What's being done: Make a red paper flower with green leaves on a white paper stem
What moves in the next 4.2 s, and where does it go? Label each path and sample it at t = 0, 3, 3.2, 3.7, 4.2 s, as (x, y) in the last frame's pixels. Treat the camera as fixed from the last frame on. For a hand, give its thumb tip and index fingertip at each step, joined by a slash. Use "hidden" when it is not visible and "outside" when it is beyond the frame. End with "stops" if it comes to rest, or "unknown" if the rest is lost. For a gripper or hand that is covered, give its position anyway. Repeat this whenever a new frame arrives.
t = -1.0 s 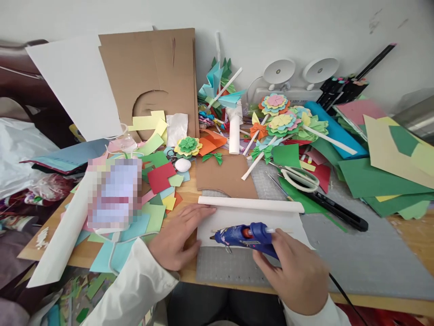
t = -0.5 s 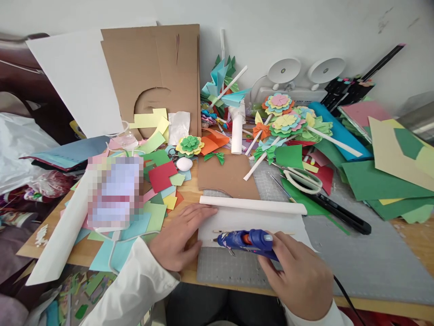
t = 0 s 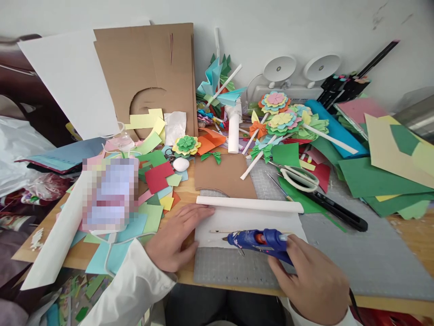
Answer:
blue hot glue gun: (263, 242) (430, 251) stops
left hand: (191, 242)/(216, 213) (203, 252)/(213, 227) (203, 252)/(213, 228) (201, 252)/(214, 229) (198, 256)/(214, 235)

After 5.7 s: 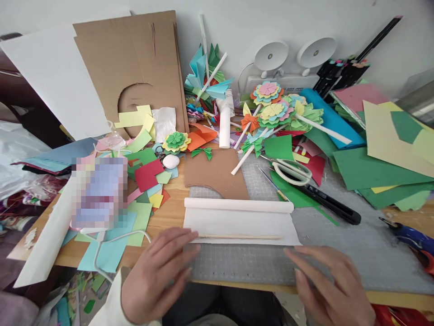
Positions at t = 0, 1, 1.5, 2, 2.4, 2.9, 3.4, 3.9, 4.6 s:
left hand: (183, 265)/(205, 251) (213, 274)/(228, 246) (219, 267)/(228, 239) (221, 273)/(230, 247) (235, 270)/(235, 239) (231, 284)/(236, 249) (233, 285)/(236, 243) (233, 286)/(238, 241) (231, 287)/(237, 236)
right hand: (298, 268)/(284, 253) (249, 276)/(245, 242) (246, 271)/(243, 236) (248, 279)/(244, 245) (244, 279)/(241, 243) (242, 276)/(241, 242) (242, 273)/(240, 240) (240, 271)/(239, 236) (235, 267)/(238, 230)

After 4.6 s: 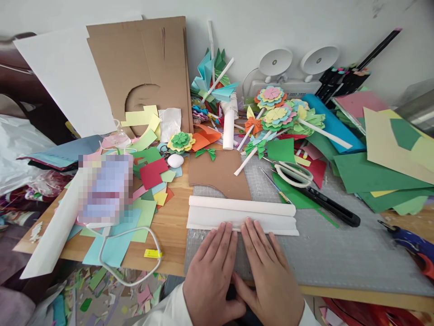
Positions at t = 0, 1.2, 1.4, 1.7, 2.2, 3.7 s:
white paper sheet with curled edge: (242, 215) (242, 211) (242, 209) (241, 203) (239, 196) (242, 213)
right hand: (238, 265)/(241, 229) (243, 262)/(251, 221) (243, 254)/(250, 215) (241, 239)/(249, 204) (237, 224)/(246, 191) (251, 283)/(251, 237)

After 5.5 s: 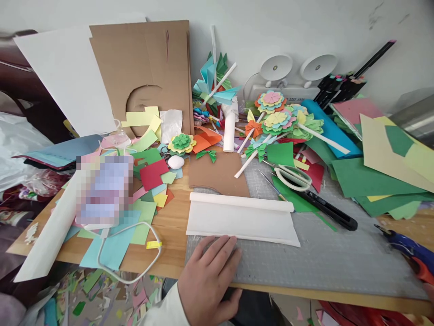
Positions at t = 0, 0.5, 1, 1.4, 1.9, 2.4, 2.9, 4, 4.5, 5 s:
blue hot glue gun: (414, 251) (369, 231) (332, 215) (227, 214) (223, 216) (229, 218) (239, 218) (255, 221) (284, 228) (291, 235)
white paper sheet with curled edge: (242, 218) (242, 219) (240, 218) (234, 214) (234, 214) (235, 214) (235, 216) (238, 214) stops

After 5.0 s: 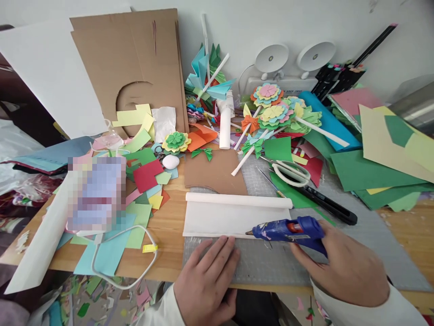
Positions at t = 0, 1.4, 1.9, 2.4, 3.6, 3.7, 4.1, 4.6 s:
blue hot glue gun: (290, 232) hidden hidden (412, 240) stops
white paper sheet with curled edge: (238, 216) (240, 217) (239, 214) (238, 213) (237, 201) (237, 200) (236, 194) (235, 188)
left hand: (237, 286)/(242, 253) (239, 291)/(243, 254) (243, 293)/(243, 244) (237, 288)/(238, 235) (239, 254)/(237, 203) (238, 249)/(236, 202) (237, 236)/(234, 190) (237, 218)/(233, 177)

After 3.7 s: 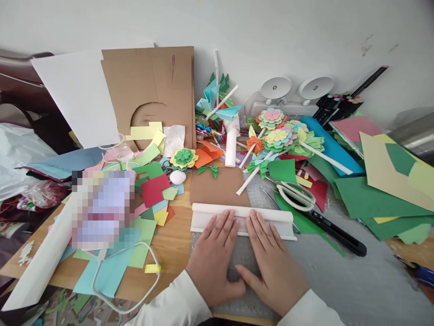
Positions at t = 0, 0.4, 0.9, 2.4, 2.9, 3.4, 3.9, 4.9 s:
white paper sheet with curled edge: (243, 221) (242, 215) (242, 208) (231, 241) (232, 234) (233, 231) (235, 223) (233, 221)
left hand: (244, 276)/(242, 223) (243, 261)/(240, 211) (242, 240)/(239, 196) (226, 309)/(250, 276) (231, 295)/(244, 265) (228, 300)/(244, 272) (233, 299)/(245, 270) (226, 287)/(238, 256)
right hand: (240, 259)/(246, 219) (239, 245)/(245, 207) (236, 227)/(243, 194) (266, 249)/(257, 247) (264, 227)/(257, 216) (261, 240)/(249, 226) (256, 204)/(247, 206) (248, 205)/(245, 210)

